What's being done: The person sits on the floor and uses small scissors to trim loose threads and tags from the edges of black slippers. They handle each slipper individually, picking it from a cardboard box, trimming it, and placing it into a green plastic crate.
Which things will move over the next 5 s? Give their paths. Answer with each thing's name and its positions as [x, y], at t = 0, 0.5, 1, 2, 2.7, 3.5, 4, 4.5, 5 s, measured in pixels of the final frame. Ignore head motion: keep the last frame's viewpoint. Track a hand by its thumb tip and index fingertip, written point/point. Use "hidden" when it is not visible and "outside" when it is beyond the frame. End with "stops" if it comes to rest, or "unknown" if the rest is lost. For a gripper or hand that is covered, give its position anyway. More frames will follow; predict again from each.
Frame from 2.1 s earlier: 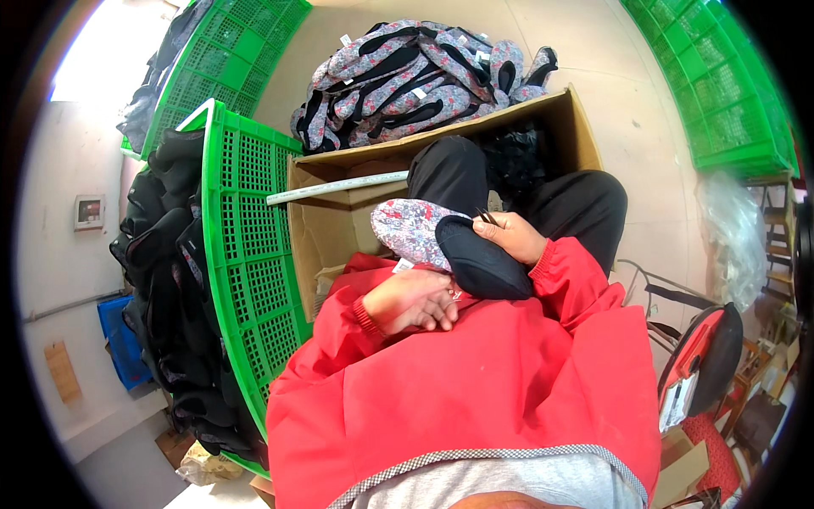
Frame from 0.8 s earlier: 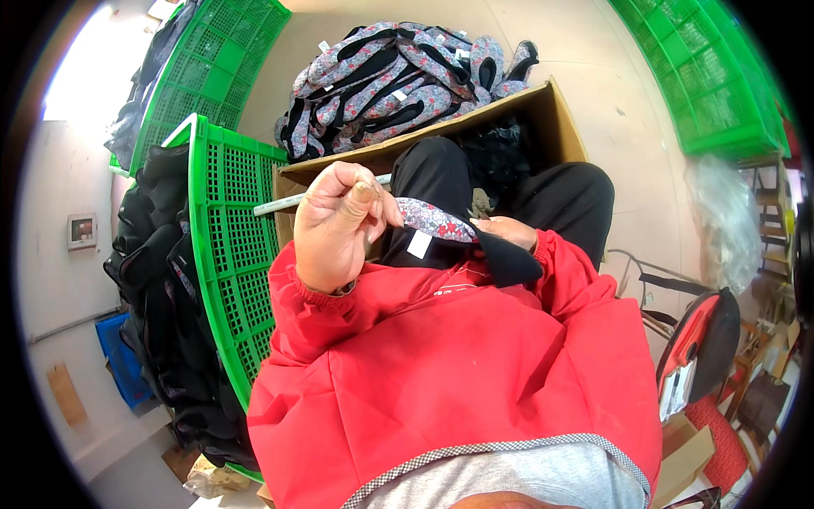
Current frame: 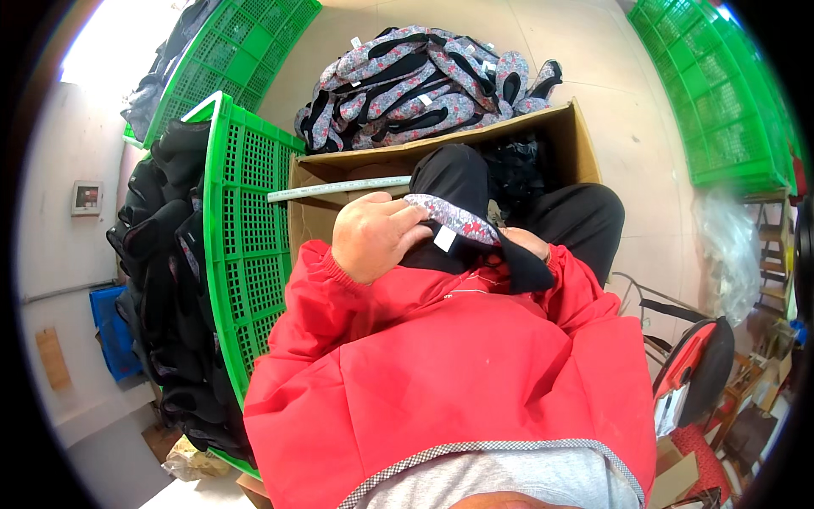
small thread scissors: hidden [490, 221] [473, 209] [475, 213] [477, 211] [473, 214] [471, 215] [471, 214] [500, 236]
left hand: [425, 231]/[421, 220] [426, 221]/[420, 215] [429, 196]/[421, 196] [440, 195]/[432, 195] [440, 222]/[436, 211] [439, 203]/[434, 204] unknown
right hand: [492, 229]/[477, 239] [491, 232]/[484, 213] [478, 215]/[473, 198] [472, 223]/[466, 216] [476, 221]/[468, 212] [472, 227]/[464, 217] [469, 227]/[466, 220] [470, 227]/[468, 219] [480, 268]/[486, 227]

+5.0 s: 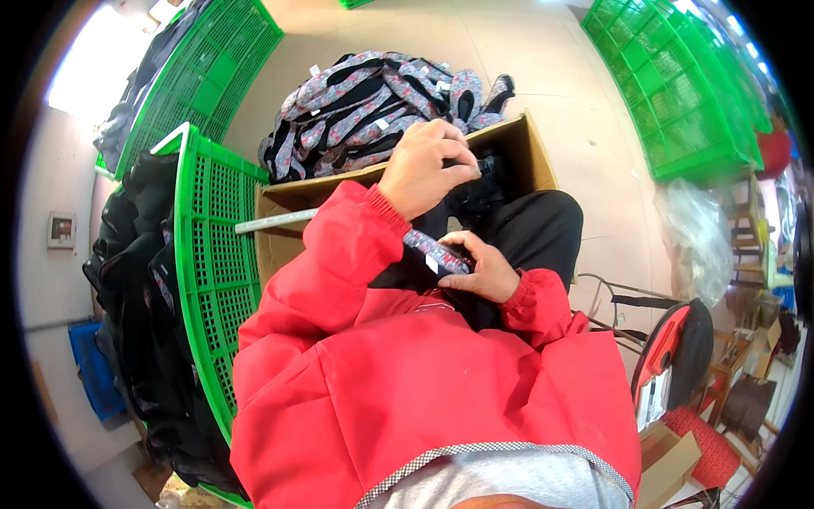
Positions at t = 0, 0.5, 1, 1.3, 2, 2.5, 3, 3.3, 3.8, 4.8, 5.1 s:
black slipper with floral lining: [441, 258] [445, 258] [433, 286] [429, 296] [413, 298] [412, 289] [358, 249] [326, 252] [330, 249] [451, 181] [490, 193]
small thread scissors: [458, 249] [462, 251] [480, 265] [470, 263] [516, 160] [545, 162] [487, 186] [431, 185] [446, 179] [525, 206] [534, 212]
left hand: [467, 171]/[467, 167] [464, 160]/[475, 149] [426, 280]/[450, 273] [423, 279]/[445, 277] [401, 278]/[423, 267] [390, 272]/[410, 255] [343, 262]/[346, 229] [297, 270]/[310, 236] [302, 265]/[314, 235] [456, 197]/[450, 191] [471, 188]/[484, 186]
right hand: [442, 283]/[444, 242] [444, 280]/[444, 248] [463, 292]/[453, 263] [457, 291]/[444, 266] [510, 173]/[505, 172] [534, 165]/[526, 155] [486, 193]/[473, 175] [450, 213]/[423, 181] [452, 204]/[436, 177] [502, 204]/[503, 183] [510, 214]/[519, 197]

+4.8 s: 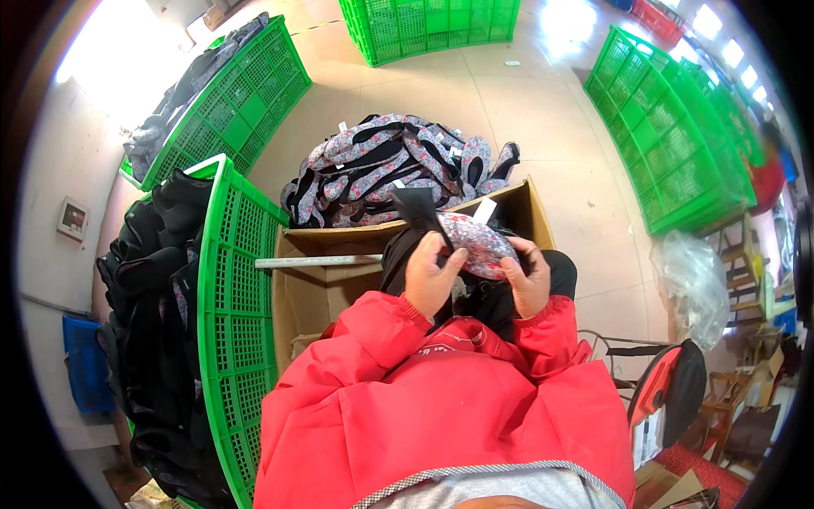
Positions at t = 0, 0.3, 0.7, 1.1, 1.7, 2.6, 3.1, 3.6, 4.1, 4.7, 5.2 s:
black slipper with floral lining: [460, 238] [493, 250] [466, 285] [445, 286] [442, 285] [431, 254] [427, 256] [409, 256] [410, 258] [420, 262] [414, 257]
small thread scissors: [523, 261] [531, 267] [489, 297] [463, 298] [454, 280] [455, 225] [453, 231] [444, 248] [436, 255] [458, 243] [439, 263]
left hand: [464, 252]/[459, 247] [477, 246]/[489, 245] [451, 271]/[457, 279] [437, 275]/[432, 276] [428, 278]/[420, 278] [432, 274]/[417, 263] [424, 276]/[417, 269] [381, 262]/[379, 260] [400, 270]/[398, 252] [401, 268]/[400, 251] [393, 238]/[391, 233]
right hand: [503, 260]/[504, 241] [509, 268]/[518, 254] [471, 300]/[477, 285] [451, 305]/[455, 294] [440, 283]/[447, 279] [435, 234]/[439, 235] [433, 237]/[440, 240] [421, 250]/[427, 251] [412, 262]/[420, 256] [447, 250]/[453, 236] [444, 274]/[435, 258]

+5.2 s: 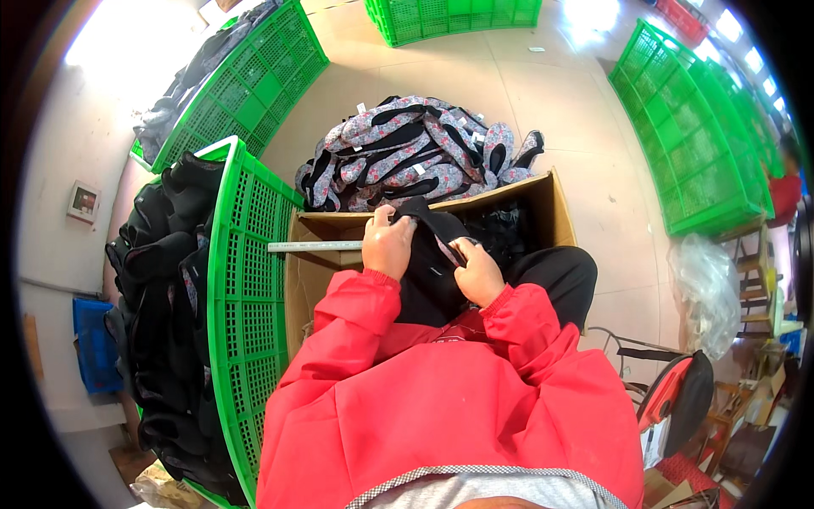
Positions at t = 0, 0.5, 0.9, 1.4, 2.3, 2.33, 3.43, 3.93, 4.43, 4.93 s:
black slipper with floral lining: [432, 248] [430, 252] [425, 261] [422, 266] [411, 285] [410, 285] [441, 267] [461, 263] [463, 264] [133, 317]
small thread scissors: [458, 255] [445, 255] [457, 266] [481, 266] [453, 275] [450, 276] [521, 254] [514, 262] [508, 271] [502, 278]
left hand: [412, 227]/[410, 221] [398, 219]/[393, 213] [389, 243]/[394, 233] [363, 231]/[356, 211] [367, 236]/[364, 224] [367, 236]/[365, 226] [385, 253]/[383, 235] [405, 252]/[401, 237] [400, 255]/[399, 241] [184, 323]/[170, 319]
right hand: [463, 266]/[454, 249] [448, 265]/[440, 249] [455, 277]/[446, 263] [467, 285]/[458, 270] [466, 273]/[452, 266] [463, 275]/[449, 268] [500, 249]/[492, 248] [512, 245]/[503, 252] [515, 243]/[505, 248] [499, 257]/[501, 264]

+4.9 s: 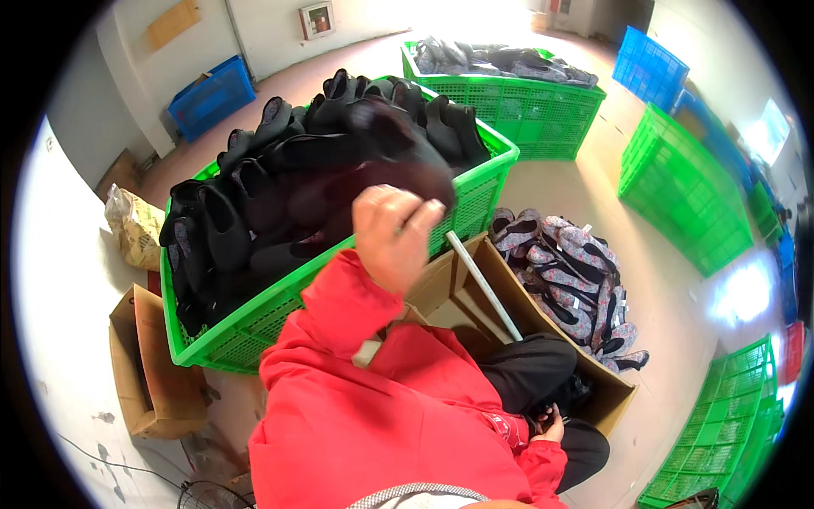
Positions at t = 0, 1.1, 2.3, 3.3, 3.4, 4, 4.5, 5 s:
small thread scissors: [546, 417] [536, 416] [543, 409] [539, 408] [539, 407] [546, 407] [569, 422] [561, 418]
black slipper with floral lining: [604, 308] [604, 308] [604, 308] [604, 308] [603, 315] [618, 326] [541, 389] [523, 384]
left hand: [424, 216]/[435, 204] [353, 188]/[339, 173] [538, 319]/[545, 315] [590, 337]/[599, 331] [588, 336]/[595, 332] [609, 333]/[615, 330] [544, 388]/[545, 382] [518, 405]/[525, 402]
right hand: [559, 404]/[555, 409] [544, 406]/[544, 402] [532, 405]/[533, 397] [530, 403]/[533, 396] [530, 403]/[532, 396] [539, 401]/[543, 393] [559, 410]/[567, 401] [547, 410]/[551, 404]

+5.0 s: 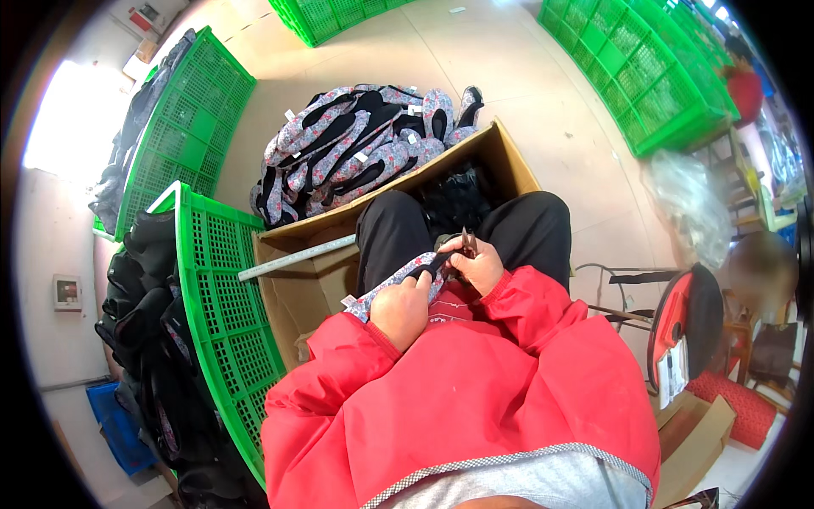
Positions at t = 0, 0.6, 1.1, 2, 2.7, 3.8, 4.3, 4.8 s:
small thread scissors: [468, 243] [475, 243] [509, 223] [456, 259] [456, 255] [456, 255] [460, 254] [464, 261]
black slipper with floral lining: [397, 282] [400, 300] [415, 296] [417, 297] [417, 296] [420, 298] [420, 295] [414, 302]
left hand: [421, 294]/[423, 283] [436, 267]/[437, 262] [444, 253]/[442, 253] [449, 240]/[450, 244] [452, 241]/[454, 247] [452, 241]/[453, 246] [445, 225]/[449, 225] [429, 267]/[448, 257]
right hand: [449, 257]/[443, 250] [452, 255]/[447, 244] [497, 226]/[484, 221] [460, 256]/[462, 265] [460, 253]/[459, 260] [458, 252]/[459, 261] [466, 248]/[461, 258] [473, 248]/[460, 257]

